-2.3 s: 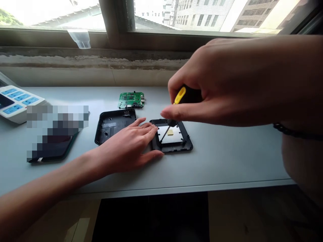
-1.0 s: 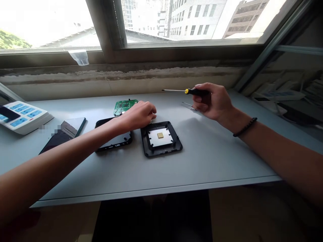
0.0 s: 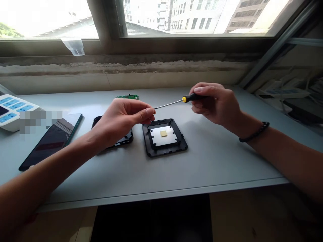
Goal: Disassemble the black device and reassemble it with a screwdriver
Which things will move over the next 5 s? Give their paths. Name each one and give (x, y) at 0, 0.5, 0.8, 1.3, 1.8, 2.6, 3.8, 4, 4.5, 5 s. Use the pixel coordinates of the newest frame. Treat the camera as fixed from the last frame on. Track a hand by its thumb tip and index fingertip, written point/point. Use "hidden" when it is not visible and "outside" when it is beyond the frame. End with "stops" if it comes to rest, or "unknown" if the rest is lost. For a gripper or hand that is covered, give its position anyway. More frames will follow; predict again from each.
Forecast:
black and yellow screwdriver: (186, 99) (182, 103) (185, 99) (185, 99) (179, 98) (175, 99) (175, 101) (171, 105) (182, 99) (199, 96)
small screw: (154, 109) (150, 113) (150, 109) (150, 108) (145, 104) hidden hidden hidden hidden (156, 110)
left hand: (156, 110)/(156, 115) (154, 109)/(153, 113) (153, 105)/(151, 112) (150, 103)/(151, 110) (145, 99)/(146, 106) (135, 92)/(137, 100) (139, 94)/(140, 102) (138, 90)/(137, 99) (138, 95)/(145, 101) (147, 102)/(156, 106)
right hand: (193, 93)/(197, 97) (190, 94)/(193, 99) (193, 90)/(195, 97) (192, 91)/(195, 97) (189, 95)/(192, 96) (183, 102)/(182, 99) (182, 105)/(182, 102) (178, 109)/(178, 106) (189, 102)/(196, 99) (208, 85)/(217, 89)

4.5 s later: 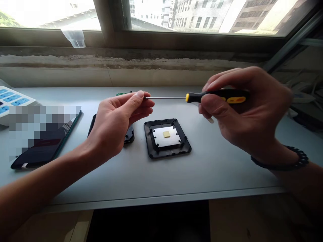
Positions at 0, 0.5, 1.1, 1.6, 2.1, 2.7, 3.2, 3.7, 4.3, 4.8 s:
black and yellow screwdriver: (191, 98) (211, 96) (213, 106) (211, 109) (211, 111) (205, 107) (192, 107) (191, 107) (191, 106) (196, 102)
small screw: hidden (162, 109) (179, 131) (178, 133) (179, 134) (178, 134) (177, 135) (178, 134) (179, 131) (181, 131)
left hand: (142, 92)/(149, 98) (152, 100)/(161, 105) (172, 145)/(170, 142) (172, 148)/(175, 137) (173, 148)/(173, 142) (172, 148)/(174, 141) (170, 143)/(171, 143) (170, 140)/(172, 140) (170, 141)/(172, 141) (171, 141)/(171, 144)
right hand: (199, 101)/(208, 98) (224, 83)/(233, 88) (211, 84)/(226, 89) (212, 88)/(223, 93) (217, 92)/(226, 98) (202, 99)/(208, 91) (196, 111)/(193, 97) unknown

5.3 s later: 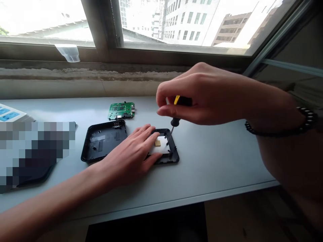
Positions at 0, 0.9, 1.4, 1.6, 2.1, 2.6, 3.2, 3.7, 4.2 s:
black and yellow screwdriver: (176, 121) (176, 122) (176, 121) (177, 119) (180, 123) (177, 121) (175, 122) (180, 112) (176, 104)
left hand: (161, 153)/(160, 138) (163, 153)/(154, 143) (164, 152)/(153, 148) (164, 151)/(153, 147) (165, 152)/(154, 144) (165, 152)/(153, 145) (162, 153)/(153, 144) (160, 153)/(152, 148) (162, 153)/(154, 149)
right hand: (166, 112)/(169, 116) (167, 112)/(176, 117) (173, 111)/(171, 113) (174, 112)/(173, 115) (168, 116)/(173, 116) (173, 115)/(178, 116) (167, 123)/(168, 120) (167, 102)/(177, 105) (182, 106)/(181, 104)

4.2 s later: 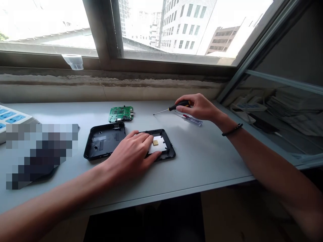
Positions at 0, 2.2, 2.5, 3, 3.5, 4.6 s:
black and yellow screwdriver: (172, 108) (170, 120) stops
black plastic case shell: (105, 141) (105, 141) (108, 142) (118, 146) stops
left hand: (159, 151)/(151, 148) (98, 121)/(100, 121) (96, 127)/(95, 131) (101, 129)/(102, 133) (99, 125)/(95, 136) (102, 125)/(101, 134)
right hand: (177, 109)/(176, 107) (178, 109)/(183, 113) (169, 111)/(179, 120) (133, 110)/(136, 113) (130, 116)/(132, 114) (140, 119)/(143, 119)

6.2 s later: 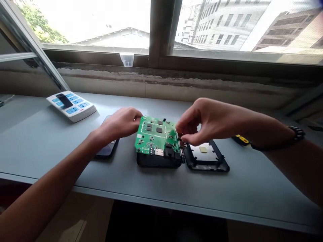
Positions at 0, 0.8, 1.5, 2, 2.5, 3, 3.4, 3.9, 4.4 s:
green circuit board: (158, 138) (159, 144) (160, 147) (161, 147) (161, 148) (161, 148) stops
right hand: (183, 140)/(188, 144) (180, 144)/(188, 146) (181, 146)/(190, 148) (182, 147)/(191, 148) (183, 149)/(194, 151) (181, 150)/(193, 153) (181, 149)/(193, 151) (183, 148)/(194, 146) (181, 147)/(194, 148)

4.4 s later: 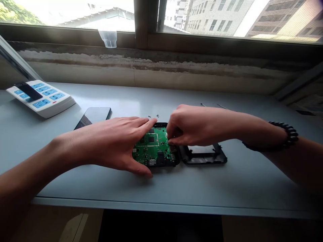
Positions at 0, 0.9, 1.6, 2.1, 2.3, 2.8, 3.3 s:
black lid with metal plate: (202, 149) (202, 149) (202, 149) (202, 149) (202, 149) (202, 149) (205, 143)
left hand: (148, 174)/(156, 126) (143, 135)/(146, 127) (143, 134)/(147, 129) (143, 116)/(142, 117) (144, 117)/(143, 117) (157, 134)/(154, 121) (155, 171)/(164, 116)
right hand: (175, 141)/(189, 141) (167, 136)/(178, 141) (169, 141)/(179, 143) (171, 125)/(179, 130) (175, 118)/(182, 123) (192, 136)/(180, 116) (200, 165)/(178, 121)

